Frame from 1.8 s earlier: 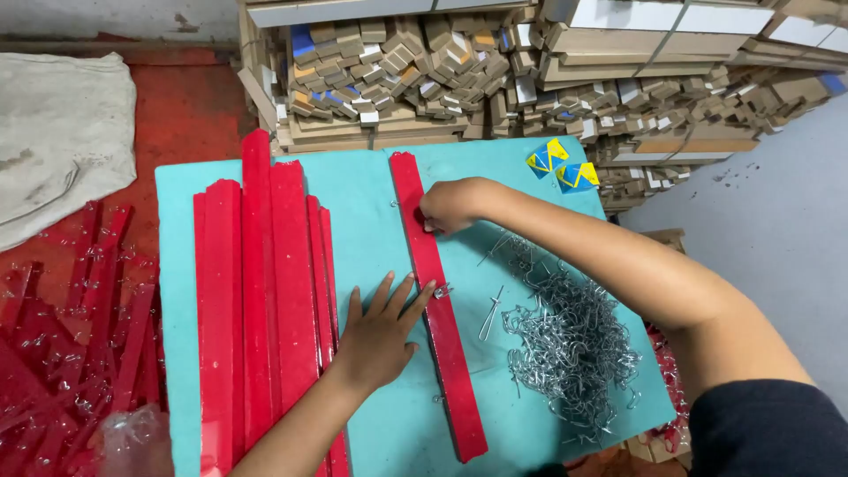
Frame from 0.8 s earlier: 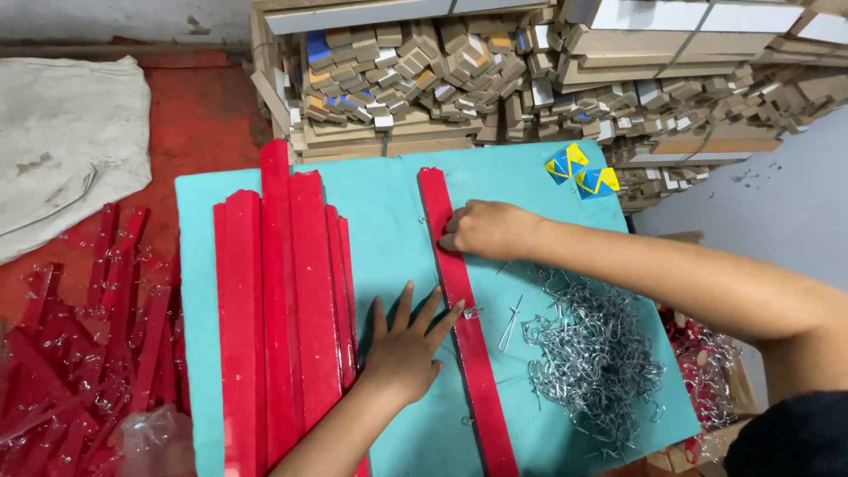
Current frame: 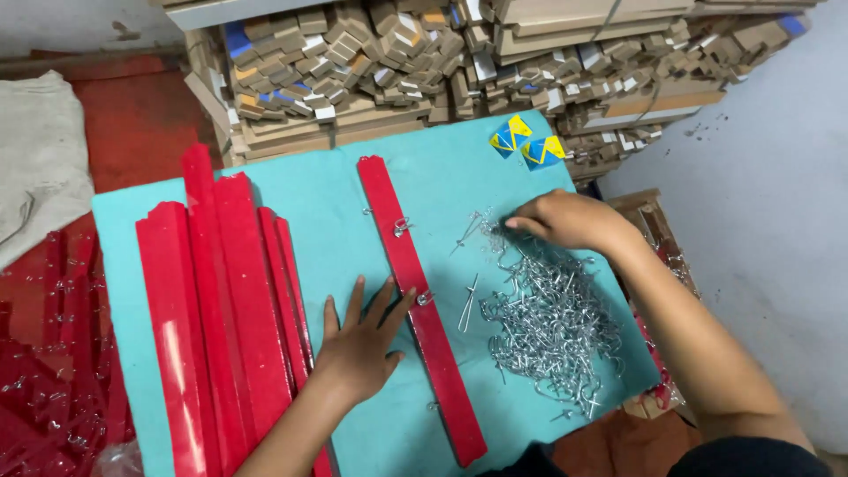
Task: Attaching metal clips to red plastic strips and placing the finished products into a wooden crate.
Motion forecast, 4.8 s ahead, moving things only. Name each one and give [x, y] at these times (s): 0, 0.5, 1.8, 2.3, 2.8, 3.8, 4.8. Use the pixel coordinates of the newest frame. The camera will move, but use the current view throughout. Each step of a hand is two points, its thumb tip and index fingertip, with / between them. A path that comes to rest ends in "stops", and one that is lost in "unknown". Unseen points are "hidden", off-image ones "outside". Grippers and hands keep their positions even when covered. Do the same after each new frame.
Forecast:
metal hook clip: hidden [506, 246] [392, 167] [390, 166] [381, 166] stops
metal hook clip: hidden hidden hidden hidden hidden [539, 236] [493, 350]
right hand: [509, 226]/[520, 235] [515, 260]/[508, 253] [396, 155]/[397, 165] [393, 156]/[394, 167] [385, 165]/[384, 172] [544, 246]/[538, 231] [490, 354]/[482, 352]

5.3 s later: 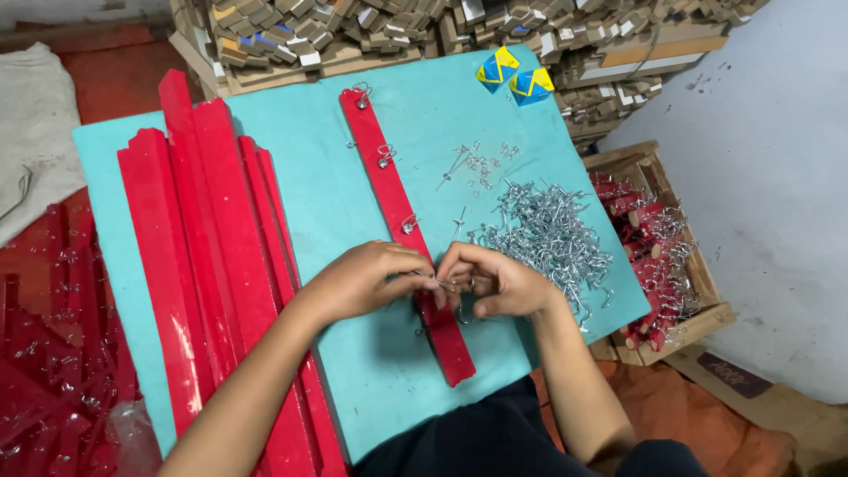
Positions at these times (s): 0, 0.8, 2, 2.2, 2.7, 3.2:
metal hook clip: hidden hidden hidden hidden [467, 314] [487, 322]
left hand: [431, 284]/[431, 290] [413, 300]/[428, 292] [404, 296]/[420, 274] [403, 295]/[419, 273] [397, 287]/[417, 264] [397, 287]/[418, 264]
right hand: [466, 320]/[441, 280] [460, 295]/[454, 285] [451, 292]/[436, 282] [442, 297]/[428, 280] [482, 328]/[476, 314] [479, 325]/[472, 318]

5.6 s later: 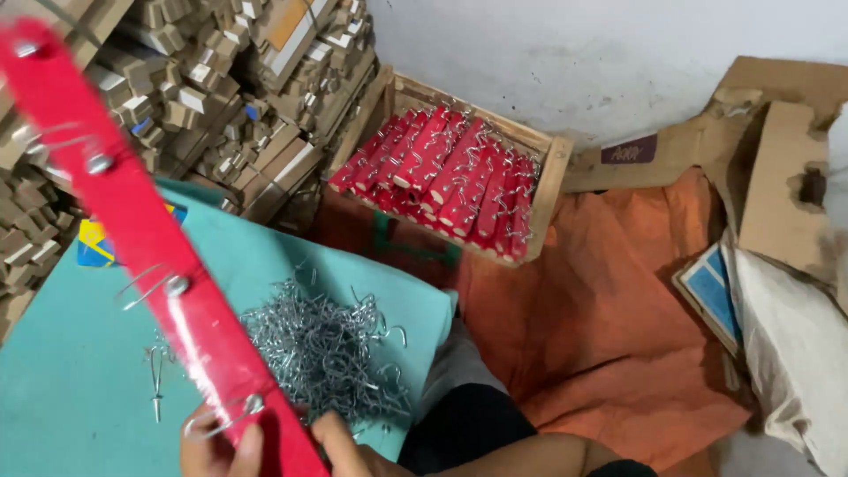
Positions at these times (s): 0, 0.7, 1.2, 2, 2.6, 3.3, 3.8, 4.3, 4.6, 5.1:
red strip with metal hooks: [170, 285] [377, 118] [382, 149] [387, 139] hidden hidden hidden hidden hidden hidden
left hand: [274, 403]/[259, 379] [358, 136]/[359, 143] [358, 167]/[354, 166] [353, 163]/[347, 161] [336, 170]/[330, 166] outside outside outside outside outside
right hand: [337, 372]/[273, 399] [441, 143]/[439, 144] [442, 114]/[436, 115] [398, 142]/[393, 123] [340, 166]/[312, 157] outside outside [184, 472]/[177, 466] [169, 323]/[151, 319] [175, 307]/[173, 313]

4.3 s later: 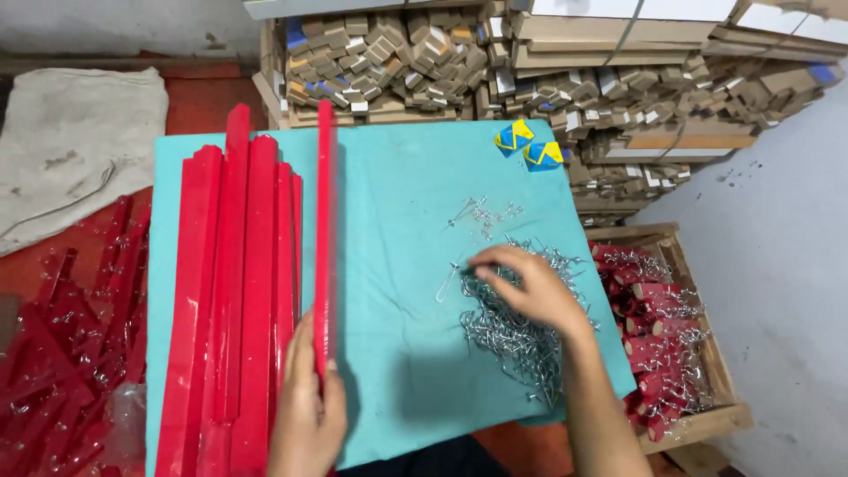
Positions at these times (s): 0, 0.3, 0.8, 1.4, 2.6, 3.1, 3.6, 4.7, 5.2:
red plastic strip: [325, 272] [410, 285] [423, 286] [427, 290] [428, 288] [426, 290] [428, 290] [429, 286] [427, 283]
small metal screw eye: hidden hidden hidden [493, 202] [421, 180] [418, 181] stops
left hand: [329, 364]/[313, 311] [418, 349]/[401, 304] [438, 343]/[419, 304] [436, 260]/[420, 223] [429, 217]/[409, 176] stops
right hand: [479, 269]/[466, 261] [489, 196]/[485, 184] [489, 192]/[485, 193] [497, 205]/[495, 197] [427, 184]/[427, 184] [421, 189]/[426, 188] [418, 181]/[419, 178] [416, 183]/[413, 174] [416, 191]/[416, 178]

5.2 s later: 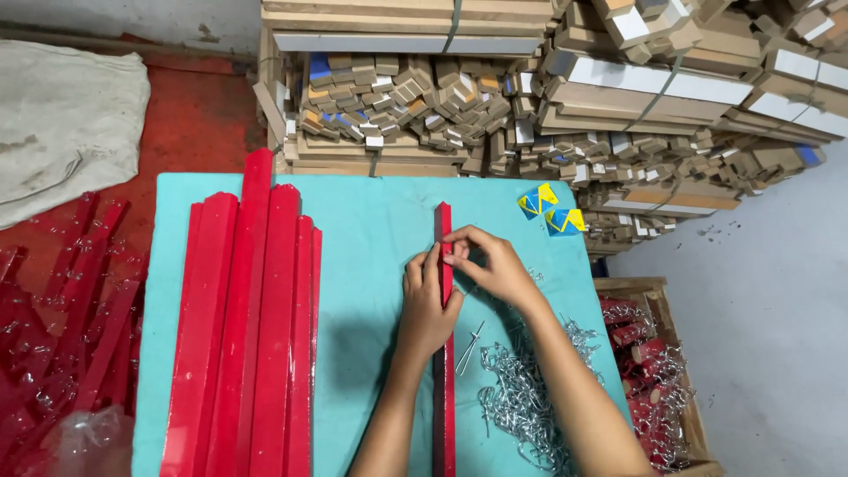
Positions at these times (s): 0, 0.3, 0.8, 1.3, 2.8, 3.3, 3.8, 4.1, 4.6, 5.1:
red plastic strip: [445, 352] [447, 355] [445, 354] [444, 353] [459, 366] [460, 341] [458, 334] [453, 331] stops
small metal screw eye: hidden hidden hidden hidden [519, 307] [471, 424] [466, 425] [461, 427] [458, 430] [456, 436]
left hand: [455, 291]/[439, 245] [456, 293]/[440, 245] [453, 292]/[440, 244] [452, 291]/[438, 246] outside/[473, 441] [479, 473]/[464, 398] [476, 470]/[461, 393] [465, 476]/[458, 396] [476, 471]/[449, 395] [468, 470]/[449, 398]
right hand: [446, 262]/[447, 248] [444, 257]/[453, 257] [446, 255]/[454, 254] [452, 252]/[458, 261] [525, 311]/[522, 301] [475, 429]/[473, 419] [465, 427]/[465, 422] [462, 432]/[469, 440] [462, 436]/[462, 429] [455, 444]/[461, 436]

